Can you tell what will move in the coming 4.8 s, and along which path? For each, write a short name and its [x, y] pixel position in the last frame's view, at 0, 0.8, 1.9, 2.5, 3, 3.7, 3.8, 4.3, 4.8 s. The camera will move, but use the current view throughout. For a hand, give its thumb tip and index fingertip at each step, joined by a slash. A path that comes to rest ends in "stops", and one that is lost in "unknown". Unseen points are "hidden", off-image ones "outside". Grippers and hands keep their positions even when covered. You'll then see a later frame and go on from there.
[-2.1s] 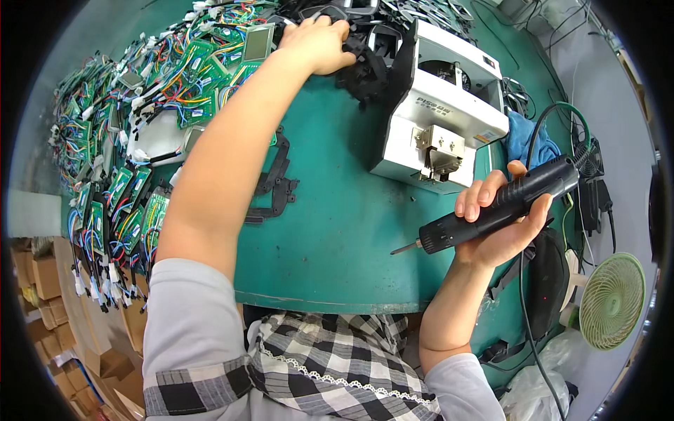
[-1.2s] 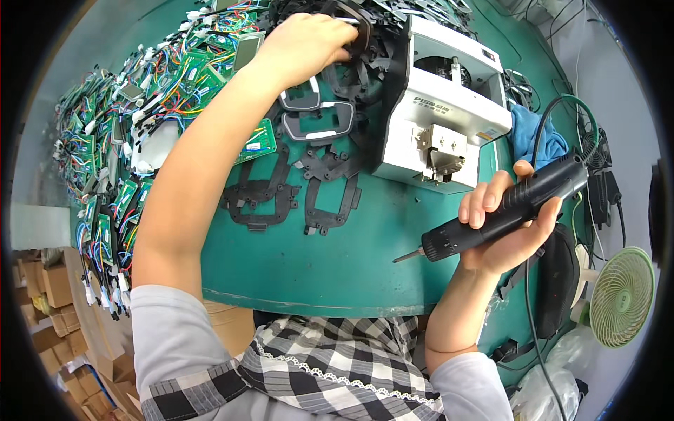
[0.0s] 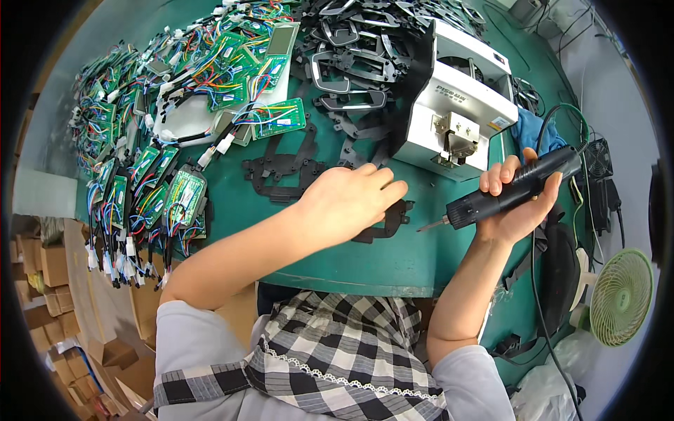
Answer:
black electric screwdriver: [514, 187] [514, 189] [556, 152] [555, 152] [533, 191] [505, 191] [504, 196] [557, 147] [539, 170]
green circuit board with wires: hidden [185, 38] [355, 203] [350, 195] [374, 227] [373, 228] [373, 227] [374, 227] [376, 221]
left hand: [376, 221]/[389, 195] [218, 56]/[200, 31] [337, 229]/[333, 192] [340, 223]/[326, 184] [360, 249]/[361, 214] [358, 250]/[361, 213] [357, 250]/[360, 213] [357, 252]/[356, 209] [357, 246]/[353, 206]
right hand: [561, 179]/[527, 147] [560, 181]/[529, 150] [591, 142]/[559, 102] [585, 137]/[561, 101] [563, 199]/[530, 138] [485, 207]/[473, 147] [488, 216]/[473, 151] [607, 141]/[570, 94] [583, 162]/[542, 110]

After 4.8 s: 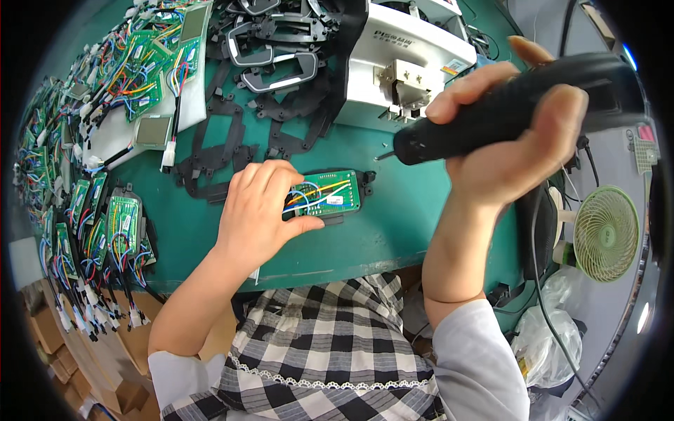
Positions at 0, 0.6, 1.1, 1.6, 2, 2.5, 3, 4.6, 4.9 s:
black electric screwdriver: [516, 109] [473, 160] [519, 137] [524, 79] [447, 99] [368, 82] [540, 88] [391, 156] [462, 122]
black plastic frame with silver trim: [326, 195] [328, 193] [329, 196] [337, 198] [339, 197] [335, 202] [336, 199] [340, 199] [348, 184]
green circuit board with wires: [324, 194] [326, 191] [325, 195] [334, 197] [338, 196] [334, 199] [333, 198] [330, 191] [348, 182]
left hand: [311, 225]/[296, 183] [313, 226]/[295, 183] [310, 226]/[297, 192] [313, 229]/[305, 192] [313, 225]/[309, 191] [314, 223]/[309, 189] [307, 224]/[304, 191] [308, 199]/[306, 189] [320, 223]/[324, 174]
right hand: [580, 99]/[507, 40] [468, 188]/[441, 105] [580, 148]/[525, 72] [577, 45]/[519, 28] [464, 88]/[413, 41] [280, 147]/[304, 63] [613, 79]/[555, 35] [376, 187]/[348, 88] [544, 102]/[467, 51]

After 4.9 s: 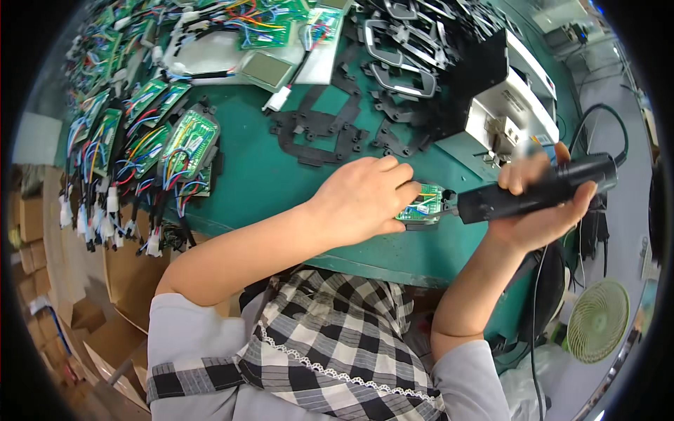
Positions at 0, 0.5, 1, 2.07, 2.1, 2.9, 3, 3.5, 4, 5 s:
black electric screwdriver: [537, 189] [534, 187] [528, 188] [533, 196] [532, 194] [534, 198] [536, 198] [597, 182] [574, 194] [548, 187]
black plastic frame with silver trim: [416, 204] [213, 144] stops
black plastic frame with silver trim: [383, 43] [383, 43] [373, 42] [402, 197] [402, 197] [402, 197] [402, 197] [402, 197] [402, 197] [400, 206]
green circuit board with wires: [416, 202] [212, 140] stops
green circuit board with wires: [320, 28] [320, 28] hidden hidden hidden [404, 208] [401, 208] [402, 209] [402, 198] [398, 203]
left hand: [390, 227]/[412, 186] [165, 145]/[152, 109] [363, 53]/[369, 48] [390, 93]/[353, 63] [378, 56]/[330, 34] [385, 234]/[398, 217] [386, 233]/[403, 192] [379, 227]/[393, 192] [375, 219]/[391, 180] [374, 220]/[392, 185]
right hand: [595, 196]/[560, 140] [573, 186]/[547, 154] [566, 186]/[540, 156] [574, 194]/[549, 162] [574, 193]/[548, 161] [572, 201]/[549, 167] [572, 199]/[550, 166] [622, 180]/[602, 141] [606, 196]/[574, 148] [544, 196]/[518, 146]

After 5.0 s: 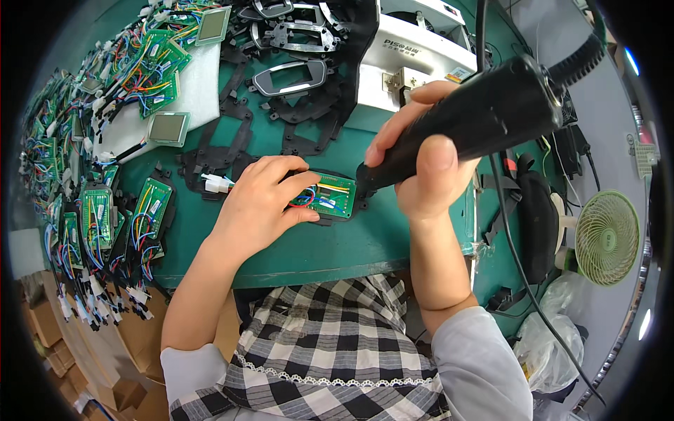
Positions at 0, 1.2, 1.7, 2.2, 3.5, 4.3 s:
black electric screwdriver: [463, 124] [535, 90] [489, 149] [476, 166] [450, 97] [422, 97]
black plastic frame with silver trim: [329, 197] [340, 192] [339, 190] [339, 191] [353, 198] [353, 200]
green circuit board with wires: [323, 195] [335, 191] [335, 188] [336, 189] [351, 196] [351, 198]
left hand: [310, 218]/[313, 178] [327, 220]/[322, 177] [320, 216]/[307, 171] [321, 217]/[310, 170] [329, 219]/[326, 188] [328, 219]/[324, 189]
right hand: [442, 145]/[416, 87] [554, 49]/[528, 33] [506, 164]/[469, 91] [482, 184]/[456, 111] [455, 80]/[413, 42] [402, 117]/[379, 54]

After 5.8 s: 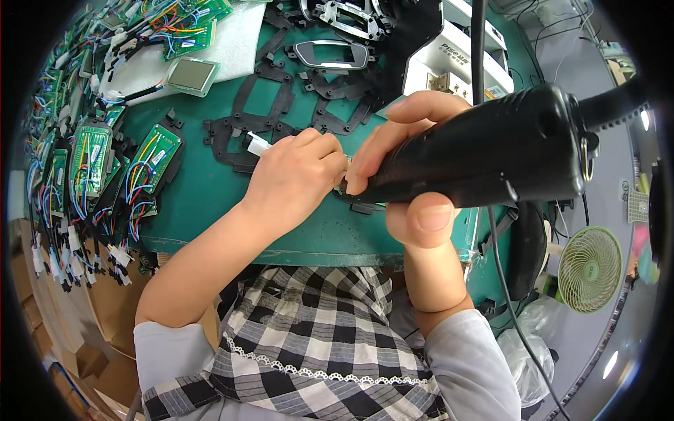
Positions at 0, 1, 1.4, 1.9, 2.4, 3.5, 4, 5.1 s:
black electric screwdriver: [469, 156] [504, 152] [498, 153] [504, 156] [501, 155] [499, 153] [499, 151] [578, 167]
black plastic frame with silver trim: [363, 187] [138, 149] stops
black plastic frame with silver trim: [331, 54] [331, 54] [333, 59] [322, 189] [353, 186] stops
green circuit board with wires: [348, 181] [135, 149] stops
green circuit board with wires: [191, 75] [191, 75] [191, 75] [191, 75] [191, 75] [201, 62] [341, 92] [366, 193]
left hand: [336, 175]/[332, 170] [174, 144]/[156, 113] [331, 57]/[301, 44] [317, 164]/[339, 165] [323, 188]/[357, 160] [240, 102]/[244, 80] [342, 89]/[346, 62] [348, 218]/[362, 179]
right hand: [450, 194]/[410, 93] [561, 153]/[526, 108] [551, 153]/[519, 106] [557, 158]/[528, 111] [553, 157]/[523, 111] [549, 152]/[515, 112] [548, 150]/[518, 115] [616, 182]/[592, 124]

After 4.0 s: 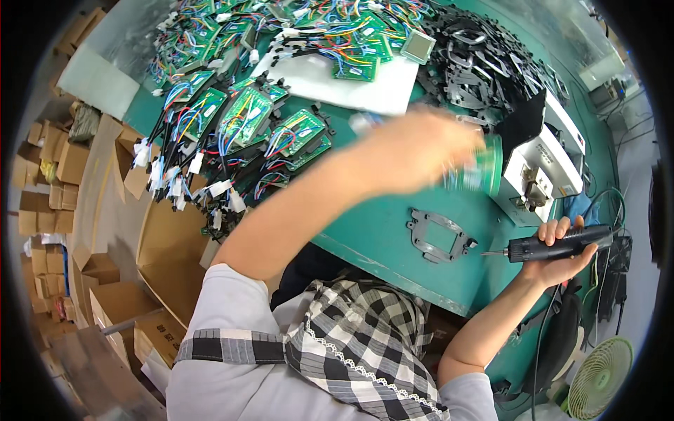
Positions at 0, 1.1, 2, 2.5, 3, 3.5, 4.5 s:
black electric screwdriver: [558, 243] [610, 258] [602, 241] [586, 263] [579, 259] stops
green circuit board with wires: [471, 165] [457, 247] [439, 198] [447, 192] [447, 192] [444, 194] [439, 197]
left hand: [471, 163]/[476, 144] [433, 263]/[456, 235] [420, 215]/[426, 188] [479, 243]/[480, 232] [479, 244]/[477, 236] [462, 247]/[477, 209] [410, 216]/[420, 187]
right hand: [594, 248]/[578, 215] [634, 269]/[629, 225] [632, 250]/[619, 209] [621, 298]/[618, 231] [614, 288]/[606, 230] [612, 279]/[603, 227] [616, 270]/[602, 230]

